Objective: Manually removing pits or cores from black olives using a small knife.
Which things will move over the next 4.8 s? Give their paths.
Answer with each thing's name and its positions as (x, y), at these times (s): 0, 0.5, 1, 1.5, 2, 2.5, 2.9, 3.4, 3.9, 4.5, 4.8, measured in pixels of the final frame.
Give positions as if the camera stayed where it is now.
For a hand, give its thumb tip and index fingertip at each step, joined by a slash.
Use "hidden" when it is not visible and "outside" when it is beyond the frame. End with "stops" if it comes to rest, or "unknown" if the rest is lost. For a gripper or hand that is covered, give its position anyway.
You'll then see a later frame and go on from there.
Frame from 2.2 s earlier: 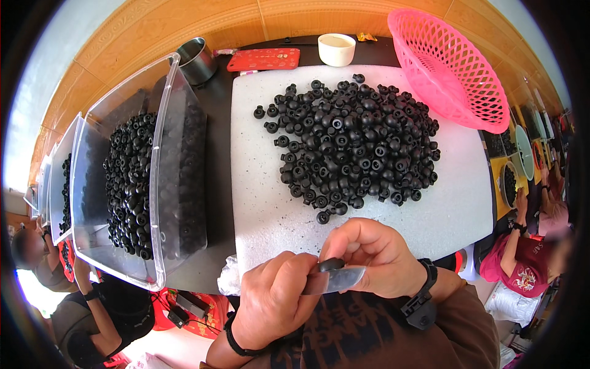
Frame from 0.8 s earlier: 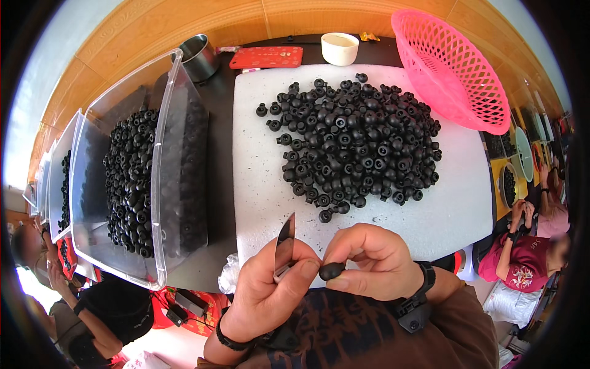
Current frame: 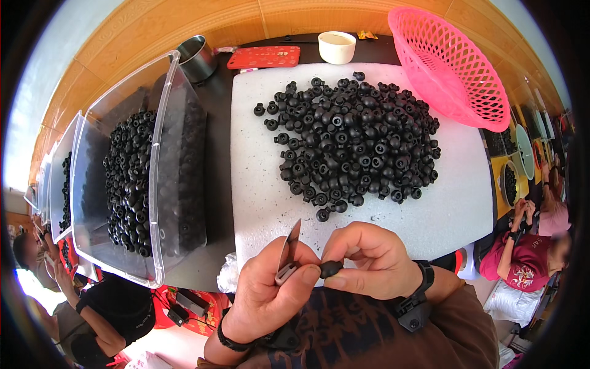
small knife: (289, 252) (304, 274) (335, 279) (296, 239) (287, 197) (283, 199) (280, 200) (268, 202) (268, 241) (340, 276) (342, 281)
black olive: (330, 268) (335, 265) (332, 262) (332, 267) (318, 247) (128, 249) hidden hidden hidden hidden hidden
black olive: (323, 214) (323, 214) (323, 214) (323, 214) (323, 214) (323, 214) (323, 214) (326, 228) (330, 249) (337, 264) (339, 267)
left hand: (314, 270)/(310, 263) (314, 274)/(311, 267) (324, 271)/(316, 264) (303, 244)/(300, 239) (296, 225)/(297, 226) (293, 225)/(295, 211) (291, 229)/(292, 229) (286, 229)/(286, 229) (284, 260)/(283, 255) (319, 277)/(314, 264) (320, 274)/(314, 263)
right hand: (333, 285)/(329, 263) (336, 282)/(333, 259) (340, 278)/(333, 254) (332, 286)/(332, 260) (322, 267)/(325, 240) (156, 246)/(138, 209) (334, 211)/(327, 196) (329, 226)/(324, 215) (335, 262)/(325, 242) (347, 277)/(337, 252) (349, 283)/(339, 259)

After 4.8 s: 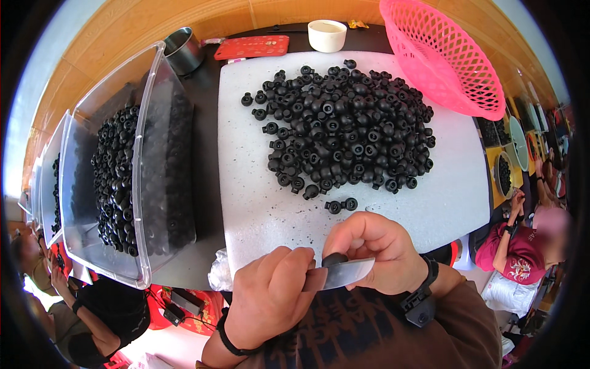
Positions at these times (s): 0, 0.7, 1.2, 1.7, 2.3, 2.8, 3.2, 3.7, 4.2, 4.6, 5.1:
small knife: (338, 275) (296, 258) (286, 250) (339, 281) (340, 285) (340, 286) (340, 288) (343, 297) (342, 296) (287, 281) (262, 258)
black olive: (335, 261) (330, 278) (328, 271) (331, 271) (331, 272) (331, 272) (332, 276) (333, 281) (334, 282) (340, 282) (305, 283)
left hand: (315, 269)/(308, 257) (309, 283)/(306, 272) (302, 270)/(301, 265) (315, 274)/(307, 268) (314, 275)/(306, 268) (317, 277)/(308, 270) (317, 278)/(308, 271) (317, 283)/(309, 275) (317, 284)/(309, 276) (294, 279)/(291, 270) (288, 267)/(289, 268)
right hand: (345, 277)/(334, 252) (342, 288)/(331, 267) stops

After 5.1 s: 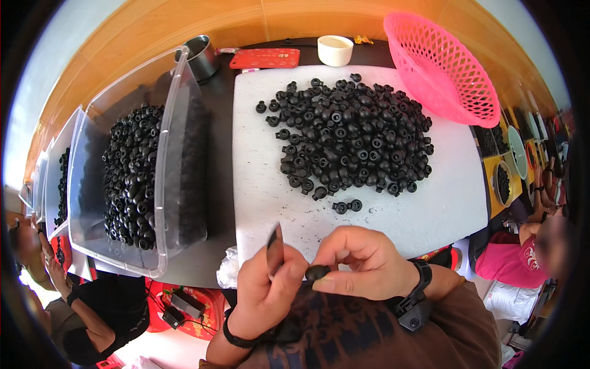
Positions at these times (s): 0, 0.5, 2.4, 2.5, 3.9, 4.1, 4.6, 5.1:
small knife: (275, 252) hidden (263, 246) (263, 246) (334, 284) (338, 278) (293, 237) (280, 245)
black olive: hidden hidden (315, 264) (315, 266) (329, 260) (332, 262) (345, 335) (340, 263)
left hand: (299, 260)/(300, 262) (278, 232)/(283, 232) (298, 262)/(290, 256) (297, 261)/(290, 255) (315, 271)/(312, 262) (319, 271)/(313, 261) (292, 255)/(291, 245) (305, 264)/(306, 260)
right hand: (323, 286)/(318, 267) (199, 228)/(160, 174) (329, 260)/(308, 245) (330, 263)/(308, 248) (337, 269)/(325, 249) (341, 272)/(329, 252) (348, 319)/(338, 302) (348, 273)/(339, 256)

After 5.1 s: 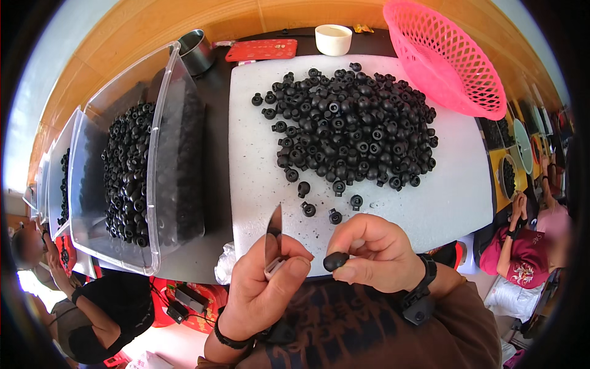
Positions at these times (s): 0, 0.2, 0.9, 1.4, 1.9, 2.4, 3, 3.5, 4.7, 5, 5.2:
small knife: (274, 242) (299, 247) (295, 229) (294, 228) (297, 230) (283, 211) (259, 205) (260, 207) (278, 218) (280, 220) (283, 224)
black olive: (336, 261) (333, 262) (331, 259) (327, 261) (329, 261) (318, 245) hidden hidden hidden hidden hidden
black olive: (336, 217) (336, 217) (336, 217) (336, 217) (336, 217) (336, 217) (336, 217) (335, 219) (332, 242) (329, 245) (324, 244)
left hand: (300, 261)/(302, 257) (314, 268)/(313, 264) (310, 260)/(316, 260) (310, 257)/(317, 257) (311, 260)/(316, 257) (296, 237)/(303, 240) (280, 228)/(288, 236) (283, 229)/(289, 236) (297, 242)/(304, 241) (300, 244)/(306, 243) (303, 249)/(306, 246)
right hand: (344, 272)/(335, 254) (340, 273)/(332, 255) (333, 271)/(330, 254) (331, 273)/(327, 256) (333, 272)/(328, 254) (318, 265)/(324, 237) (300, 209)/(290, 187) (341, 227)/(337, 215) (322, 259)/(309, 232) (325, 260)/(300, 222) (327, 259)/(302, 222)

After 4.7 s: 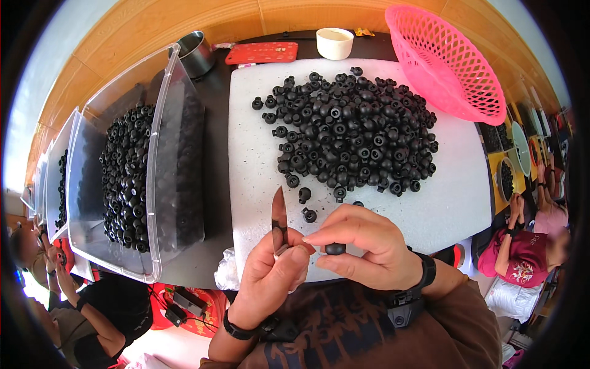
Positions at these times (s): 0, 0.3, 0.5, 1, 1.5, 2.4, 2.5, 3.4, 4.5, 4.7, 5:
small knife: (279, 224) (282, 226) (285, 231) (308, 260) (340, 273) (343, 277) (345, 277) (306, 263) (343, 282) (342, 280) (328, 253)
black olive: (335, 249) (332, 252) (327, 251) (331, 246) (333, 258) (336, 263) (337, 263) (336, 261) (337, 262) (336, 262) (338, 297)
left hand: (299, 249)/(306, 247) (302, 251)/(308, 249) (305, 256)/(308, 253) (323, 264)/(315, 259) (325, 270)/(317, 264) (328, 271)/(318, 264) (328, 271)/(319, 264) (301, 261)/(301, 249) (322, 271)/(316, 262) (322, 269)/(316, 260) (310, 259)/(304, 247)
right hand: (325, 266)/(312, 239) (328, 267)/(303, 229) (330, 266)/(305, 229) (334, 264)/(326, 232) (342, 271)/(331, 252) (344, 275)/(335, 254) (344, 275)/(333, 255) (342, 267)/(333, 255) (346, 270)/(335, 253) (350, 269)/(337, 256) (348, 308)/(335, 290)

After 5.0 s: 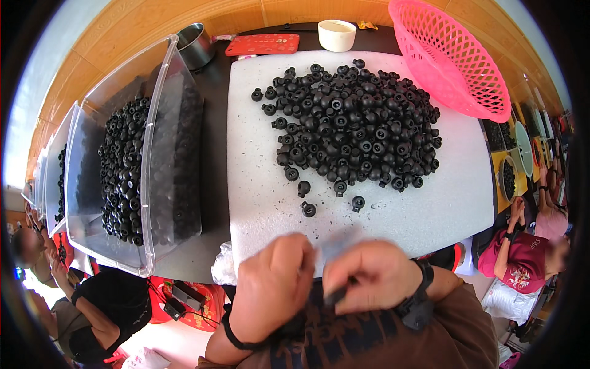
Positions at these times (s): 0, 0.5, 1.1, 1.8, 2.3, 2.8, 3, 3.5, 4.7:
small knife: (327, 249) (317, 280) (337, 277) (329, 248) (286, 224) (246, 199) (244, 201) (258, 223) (334, 270)
black olive: (336, 296) (336, 267) (336, 270) (331, 311) (94, 231) hidden hidden hidden hidden
black olive: (309, 210) (309, 210) (309, 210) (309, 210) (309, 210) (309, 210) (309, 211) (307, 254) (328, 257)
left hand: (308, 255)/(302, 242) (310, 268)/(306, 260) (320, 269)/(312, 261) (310, 263)/(306, 249) (272, 226)/(279, 222) (271, 225)/(276, 228) (270, 225)/(277, 226) (287, 250)/(293, 243) (313, 262)/(305, 258)
right hand: (346, 307)/(333, 289) (345, 278)/(334, 259) (344, 283)/(332, 264) (338, 315)/(325, 294) (147, 253)/(122, 194) (321, 221)/(317, 205) (319, 222)/(311, 204) (316, 268)/(301, 247) (337, 269)/(308, 245)

